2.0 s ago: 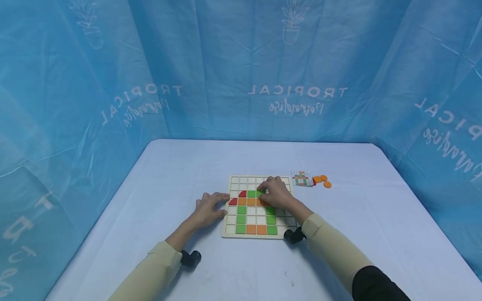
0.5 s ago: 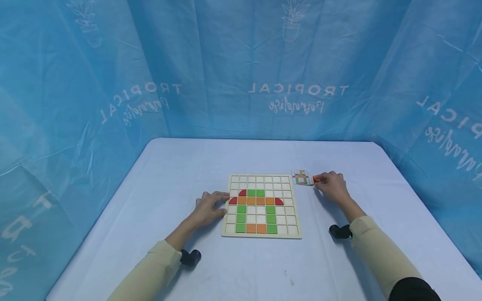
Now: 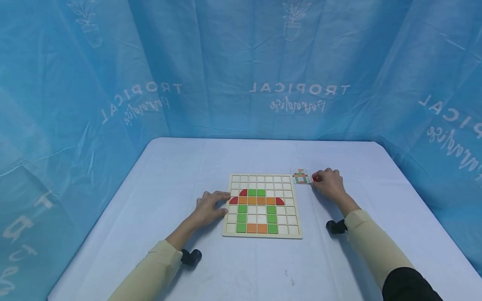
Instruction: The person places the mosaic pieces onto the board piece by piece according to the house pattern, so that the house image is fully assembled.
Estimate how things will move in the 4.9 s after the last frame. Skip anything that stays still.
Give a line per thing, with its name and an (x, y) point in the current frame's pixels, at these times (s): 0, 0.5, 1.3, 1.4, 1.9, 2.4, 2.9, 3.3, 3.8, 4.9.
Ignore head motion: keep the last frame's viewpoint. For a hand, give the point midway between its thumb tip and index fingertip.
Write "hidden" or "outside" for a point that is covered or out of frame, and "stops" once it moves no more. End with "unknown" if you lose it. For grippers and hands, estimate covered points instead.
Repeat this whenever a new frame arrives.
red quarter-circle tile: (315, 179) (313, 185) (314, 187) (313, 187) (303, 186) (276, 189) (271, 192) stops
right hand: (307, 180) (312, 186) (309, 188) (309, 188) (298, 187) (270, 190) (266, 192) (264, 192) (266, 190) (310, 178)

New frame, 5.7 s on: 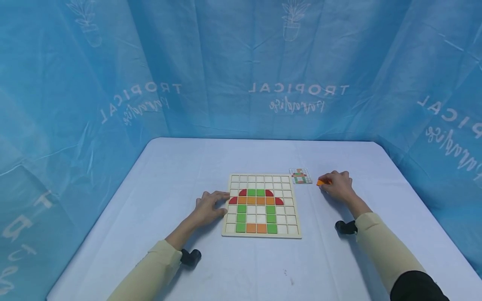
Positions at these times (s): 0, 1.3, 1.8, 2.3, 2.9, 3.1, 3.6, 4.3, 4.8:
orange square tile: (321, 182) (262, 181) (260, 183) stops
orange round tile: (327, 179) (327, 179) (327, 179) (327, 179) (327, 179) (327, 179) (332, 180) (332, 185) (334, 190)
right hand: (314, 182) (256, 182) (254, 183) (254, 184) (273, 179) (295, 178) (321, 182) (324, 185) (327, 190)

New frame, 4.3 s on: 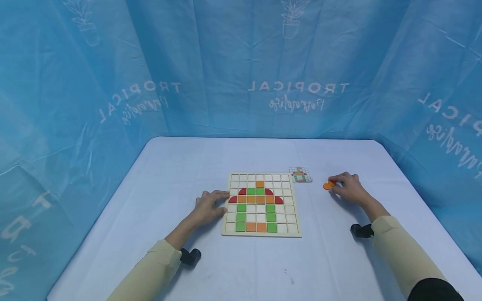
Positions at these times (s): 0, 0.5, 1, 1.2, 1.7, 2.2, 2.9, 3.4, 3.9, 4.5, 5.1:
orange round tile: (331, 184) (333, 188) (329, 185) (314, 180) (275, 175) (262, 172) (260, 175) stops
right hand: (324, 184) (327, 188) (323, 185) (307, 180) (269, 176) (255, 173) (254, 176) (254, 177) (256, 175) (305, 176) (319, 185)

